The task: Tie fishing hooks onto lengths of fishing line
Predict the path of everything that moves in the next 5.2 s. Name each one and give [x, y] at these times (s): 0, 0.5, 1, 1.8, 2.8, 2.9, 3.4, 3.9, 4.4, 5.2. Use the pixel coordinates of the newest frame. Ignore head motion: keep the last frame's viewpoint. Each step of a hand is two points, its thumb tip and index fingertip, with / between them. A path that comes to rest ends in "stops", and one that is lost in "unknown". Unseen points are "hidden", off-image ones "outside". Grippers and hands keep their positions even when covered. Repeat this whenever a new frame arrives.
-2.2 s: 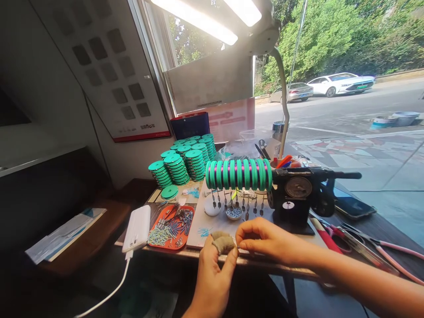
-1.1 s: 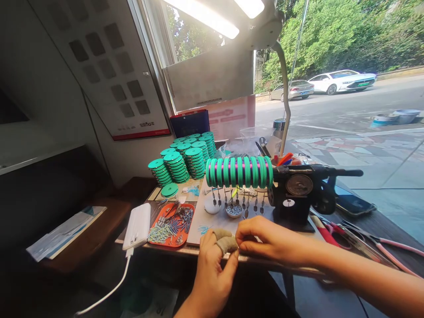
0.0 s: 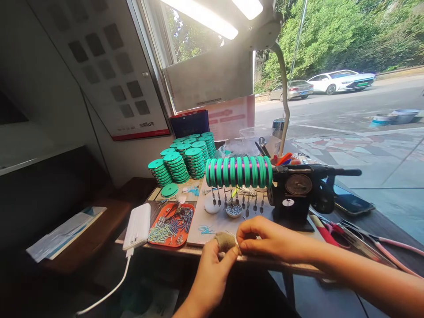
left hand: [239, 246]/[241, 249] [238, 253]/[248, 249] [240, 249]/[244, 262] [241, 251]/[241, 253] [238, 258]/[246, 256] [238, 258]/[246, 254] [233, 254]/[242, 251] [230, 254]/[239, 250] [234, 242]/[238, 236] [237, 239]/[238, 237]
right hand: [241, 247]/[244, 252] [244, 250]/[247, 257] [241, 249]/[245, 259] [240, 247]/[246, 258] [245, 253]/[250, 255] [247, 253]/[250, 256] [245, 250]/[245, 254] [242, 248]/[242, 251] [241, 243]/[243, 246] [238, 240]/[240, 248]

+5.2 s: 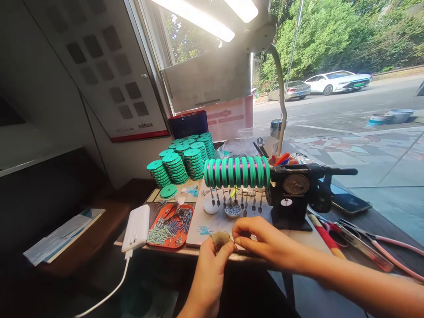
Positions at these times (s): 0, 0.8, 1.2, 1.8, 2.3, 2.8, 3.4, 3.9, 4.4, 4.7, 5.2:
left hand: [236, 239]/[236, 238] [235, 240]/[235, 239] [235, 243]/[233, 237] [232, 252]/[242, 248] [231, 249]/[236, 248] [236, 243]/[238, 240] [231, 247]/[237, 244] [235, 242]/[236, 240] [234, 241]/[234, 236] [235, 241]/[236, 241] [234, 240]/[233, 241]
right hand: [237, 240]/[238, 248] [238, 242]/[242, 247] [239, 243]/[244, 248] [243, 248]/[245, 252] [240, 246]/[242, 249] [240, 245]/[243, 247] [240, 245]/[244, 250] [237, 243]/[241, 247] stops

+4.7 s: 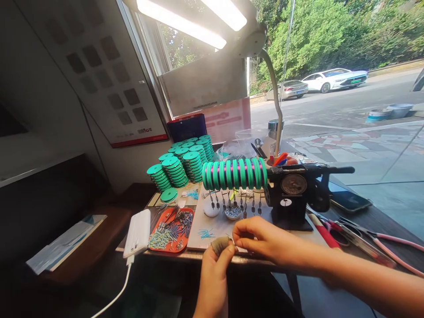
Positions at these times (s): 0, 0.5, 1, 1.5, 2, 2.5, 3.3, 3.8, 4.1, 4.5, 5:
left hand: [235, 243]/[236, 243] [234, 242]/[233, 243] [234, 242]/[236, 241] [233, 243]/[232, 242] [232, 244]/[231, 244] [235, 242]/[235, 241] [236, 245]/[237, 244] [234, 247]/[239, 245] [233, 250]/[238, 245] [233, 244]/[238, 250] [238, 247]/[238, 252]

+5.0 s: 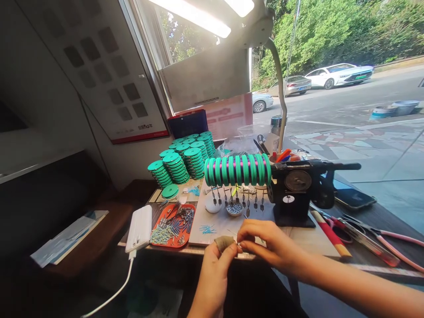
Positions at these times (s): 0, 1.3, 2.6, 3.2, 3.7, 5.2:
small fishing hook with thin line: [237, 245] [237, 242] [241, 249] [239, 245] [248, 258] [250, 262]
left hand: [240, 243]/[240, 247] [237, 243]/[237, 249] [241, 251]/[249, 250] [235, 252]/[243, 249] [241, 263]/[245, 264] [246, 269]/[250, 267]
right hand: [241, 243]/[241, 250] [240, 245]/[243, 250] [243, 248]/[248, 256] [248, 250]/[247, 253] [264, 255]/[259, 269] [256, 266]/[250, 268]

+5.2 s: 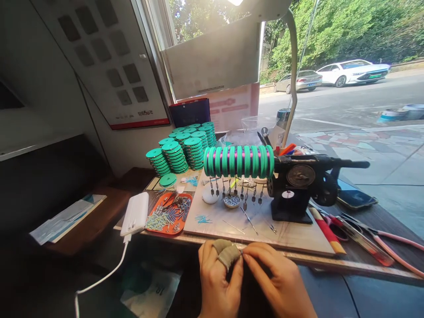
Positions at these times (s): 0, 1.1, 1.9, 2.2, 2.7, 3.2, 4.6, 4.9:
left hand: [238, 259]/[242, 258] [244, 255]/[247, 251] [238, 260]/[245, 256] [241, 255]/[244, 254] [243, 256]/[243, 259] [243, 256]/[240, 248] [247, 253]/[248, 257] [243, 250]/[245, 248]
right hand: [249, 256]/[242, 259] [250, 252]/[243, 255] [249, 254]/[241, 260] [249, 251]/[246, 261] [250, 253]/[237, 250] [247, 249]/[246, 259] [245, 247]/[247, 257] [243, 246]/[244, 254]

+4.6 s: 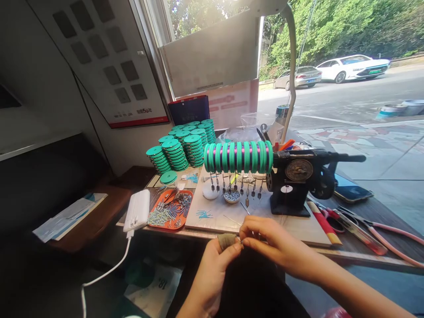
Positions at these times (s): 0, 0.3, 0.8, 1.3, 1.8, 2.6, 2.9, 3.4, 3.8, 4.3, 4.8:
left hand: [246, 244]/[247, 248] [243, 241]/[244, 239] [244, 244]/[244, 249] [240, 243]/[239, 239] [242, 238]/[241, 233] [243, 239]/[244, 239] [245, 240]/[247, 242] [245, 240]/[245, 236] [241, 240]/[245, 239] [236, 241]/[246, 240] [236, 234]/[240, 234]
right hand: [244, 239]/[246, 248] [243, 238]/[244, 245] [243, 239]/[247, 249] [242, 238]/[245, 245] [243, 238]/[246, 242] [242, 240]/[244, 245] [242, 240]/[243, 245] [243, 241]/[243, 245] [246, 244]/[247, 247] [249, 242]/[251, 246] [240, 234]/[245, 239]

